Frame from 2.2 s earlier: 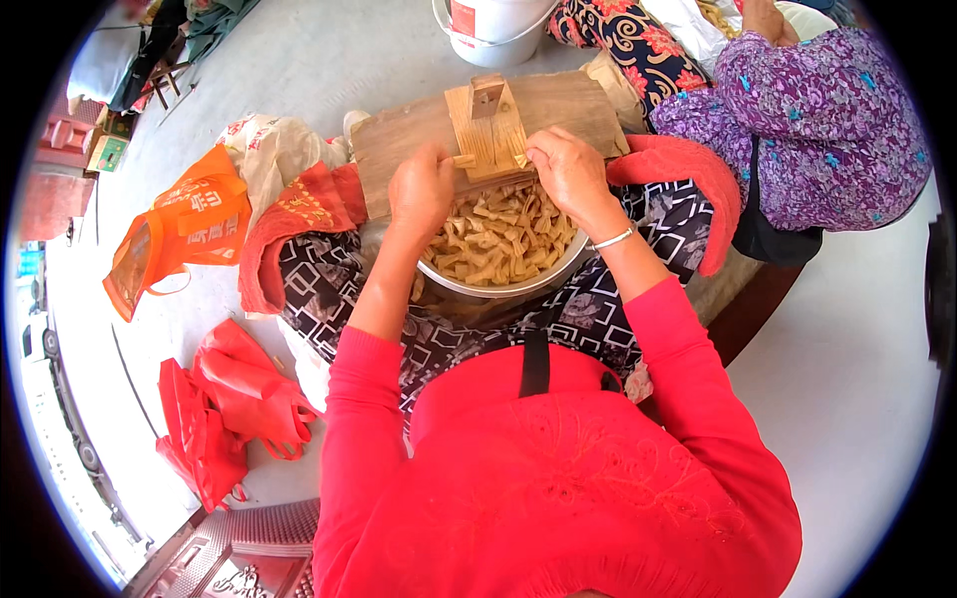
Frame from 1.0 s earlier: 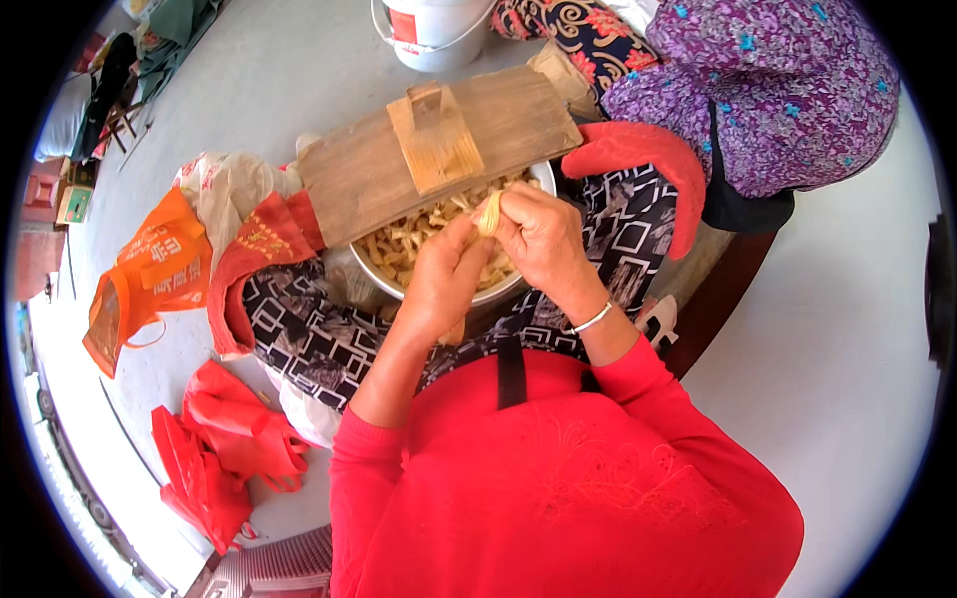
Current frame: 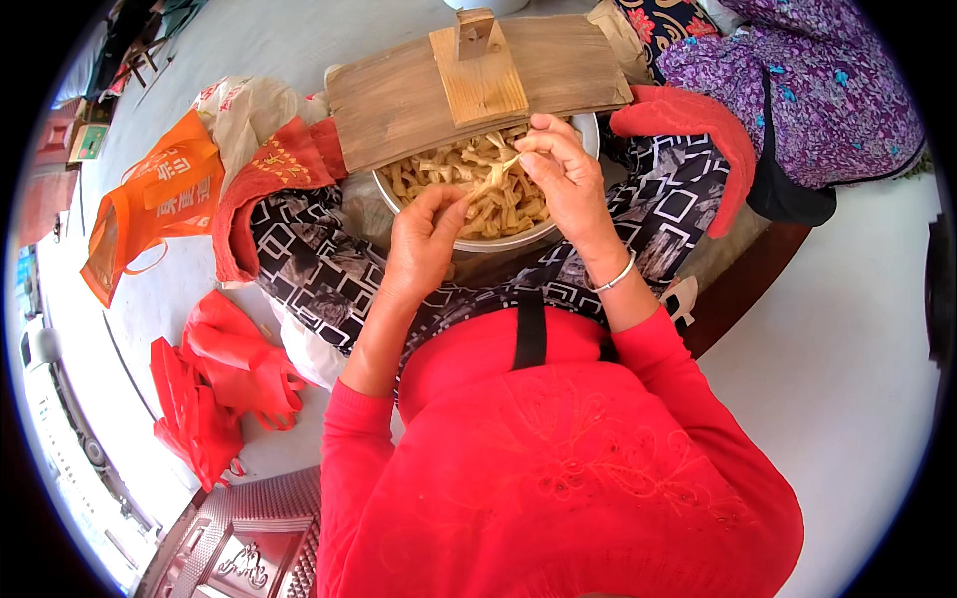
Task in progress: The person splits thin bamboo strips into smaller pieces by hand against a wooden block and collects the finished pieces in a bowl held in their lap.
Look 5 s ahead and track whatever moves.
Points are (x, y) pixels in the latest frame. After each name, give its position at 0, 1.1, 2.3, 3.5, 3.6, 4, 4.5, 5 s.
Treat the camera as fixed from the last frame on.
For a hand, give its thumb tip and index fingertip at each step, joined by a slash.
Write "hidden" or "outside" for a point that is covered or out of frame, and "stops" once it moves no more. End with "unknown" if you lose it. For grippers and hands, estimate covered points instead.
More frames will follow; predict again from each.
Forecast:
long pale yellow strip: (495, 176) (482, 91) (514, 132) (485, 175) (499, 167) (505, 129) (451, 98) (481, 202)
left hand: (464, 203)/(466, 199) (444, 88)/(441, 88) (526, 165)/(531, 139) (469, 199)/(466, 196) (479, 189)/(474, 182) (476, 136)/(480, 139) (436, 98)/(429, 100) (476, 150)/(477, 166)
right hand: (528, 152)/(524, 137) (533, 87)/(541, 93) (518, 129)/(502, 107) (541, 137)/(543, 109) (525, 143)/(520, 121) (538, 113)/(530, 111) (522, 90)/(517, 81) (489, 195)/(499, 212)

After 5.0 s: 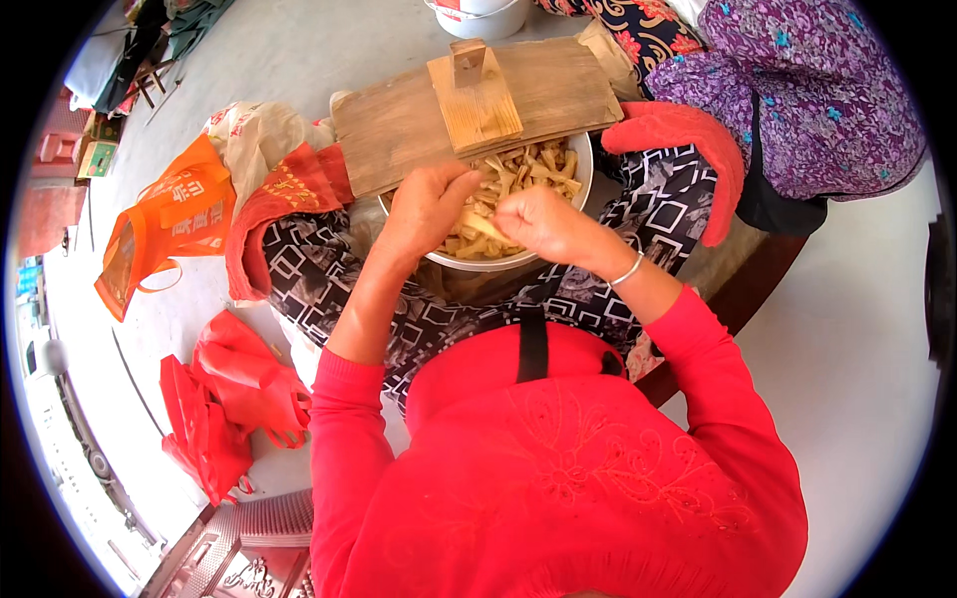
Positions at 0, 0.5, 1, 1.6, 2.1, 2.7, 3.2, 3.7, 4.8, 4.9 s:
long pale yellow strip: (481, 224) (561, 265) (497, 247) (508, 202) (505, 191) (500, 198) (486, 133) (452, 118) (516, 147) (515, 149)
left hand: (476, 176)/(478, 191) (536, 298)/(545, 233) (483, 254)/(487, 241) (513, 214)/(509, 190) (491, 188)/(494, 190) (467, 221)/(463, 216) (455, 138)/(462, 138) (440, 113)/(438, 117) (525, 177)/(532, 173) (522, 183)/(528, 182)
right hand: (489, 218)/(499, 234) (523, 258)/(514, 229) (499, 249)/(510, 258) (504, 206)/(487, 199) (513, 202)/(509, 197) (553, 158)/(547, 137) (517, 123)/(509, 124) (515, 112)/(514, 109) (518, 150)/(512, 131) (517, 154)/(514, 139)

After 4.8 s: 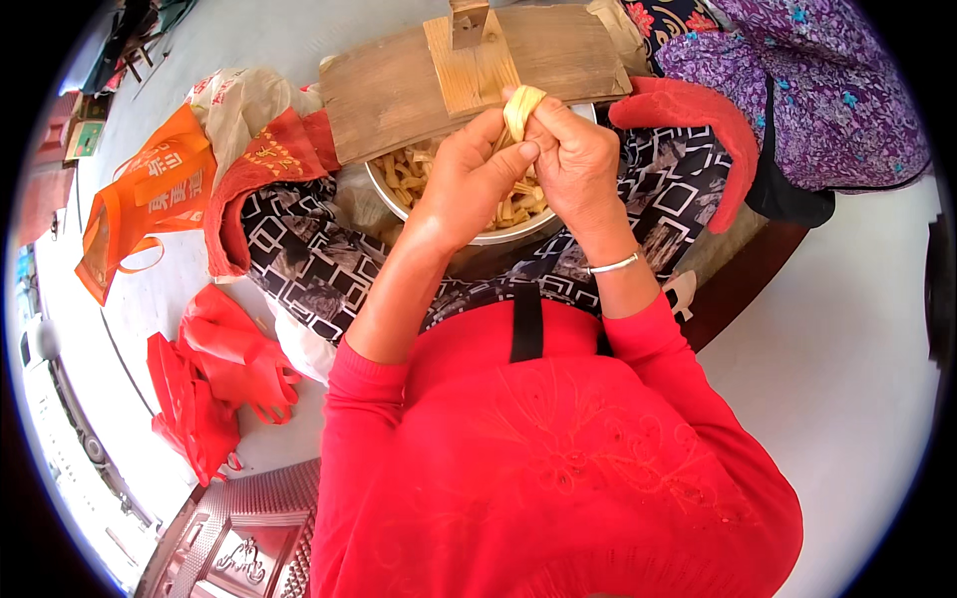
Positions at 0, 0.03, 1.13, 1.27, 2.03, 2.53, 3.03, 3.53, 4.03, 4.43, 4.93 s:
long pale yellow strip: (520, 111) (518, 113) (508, 159) (503, 162) (491, 73) (484, 94) (444, 112) (452, 168) (505, 221) (417, 269) (538, 154)
left hand: (529, 143)/(536, 140) (524, 150)/(530, 150) (491, 173)/(506, 188) (484, 194)/(490, 206) (447, 80)/(457, 83) (439, 85)/(431, 87) (425, 112)/(423, 115) (442, 167)/(439, 173) (502, 226)/(501, 241) (670, 377)/(643, 370) (542, 189)/(549, 174)
right hand: (522, 115)/(516, 94) (520, 119)/(517, 103) (519, 142)/(513, 137) (534, 123)/(530, 109) (540, 68)/(538, 79) (521, 93)/(525, 94) (517, 110)/(522, 98) (516, 148)/(515, 135) (495, 185)/(525, 192) (588, 391)/(558, 375) (538, 161)/(529, 135)

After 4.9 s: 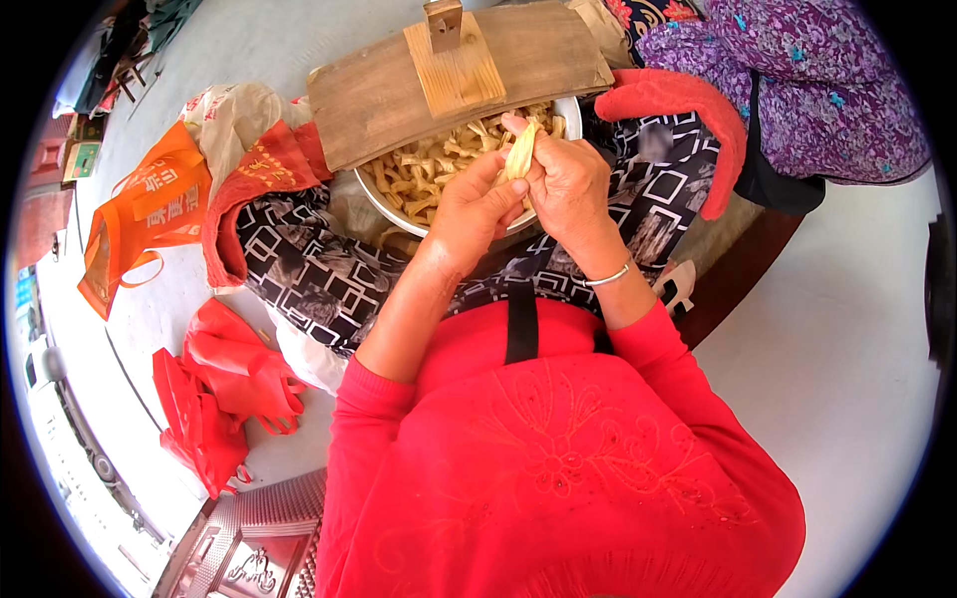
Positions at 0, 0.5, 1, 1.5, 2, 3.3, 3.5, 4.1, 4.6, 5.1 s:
long pale yellow strip: (520, 151) (509, 237) (494, 213) (496, 178) (489, 157) (452, 119) (469, 175) (532, 135) (504, 179) (502, 159)
left hand: (526, 185)/(533, 170) (485, 248)/(491, 229) (490, 221)/(491, 197) (490, 182)/(489, 184) (461, 190)/(457, 185) (458, 127)/(463, 140) (462, 172)/(452, 189) (535, 183)/(539, 155) (495, 191)/(493, 178) (478, 173)/(486, 184)
right hand: (521, 159)/(509, 133) (499, 232)/(496, 255) (487, 226)/(477, 223) (497, 192)/(500, 191) (532, 113)/(531, 84) (457, 119)/(465, 115) (478, 165)/(501, 177) (528, 137)/(517, 108) (497, 177)/(488, 192) (511, 151)/(510, 146)

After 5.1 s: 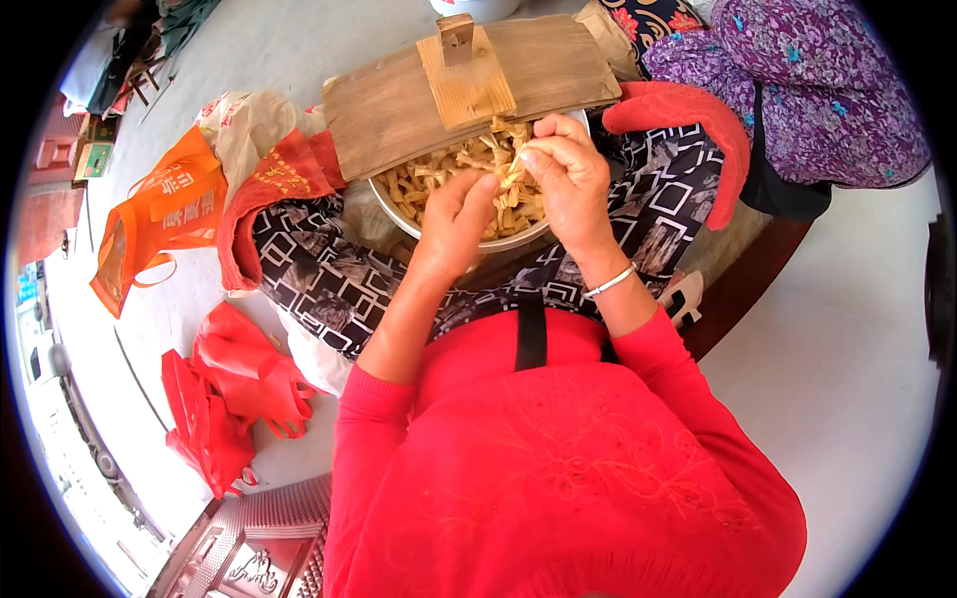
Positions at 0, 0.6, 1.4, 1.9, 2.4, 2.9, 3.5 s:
long pale yellow strip: (513, 170) (493, 151) (446, 113) (488, 167) (487, 149) (489, 229) (490, 222)
left hand: (490, 184)/(497, 195) (472, 162)/(473, 162) (432, 115)/(431, 121) (480, 153)/(483, 157) (507, 170)/(518, 172) (493, 255)/(502, 262) (481, 239)/(483, 210)
right hand: (522, 163)/(521, 158) (510, 142)/(502, 141) (507, 123)/(512, 120) (501, 163)/(516, 173) (496, 155)/(476, 129) (501, 223)/(511, 226) (495, 218)/(476, 220)

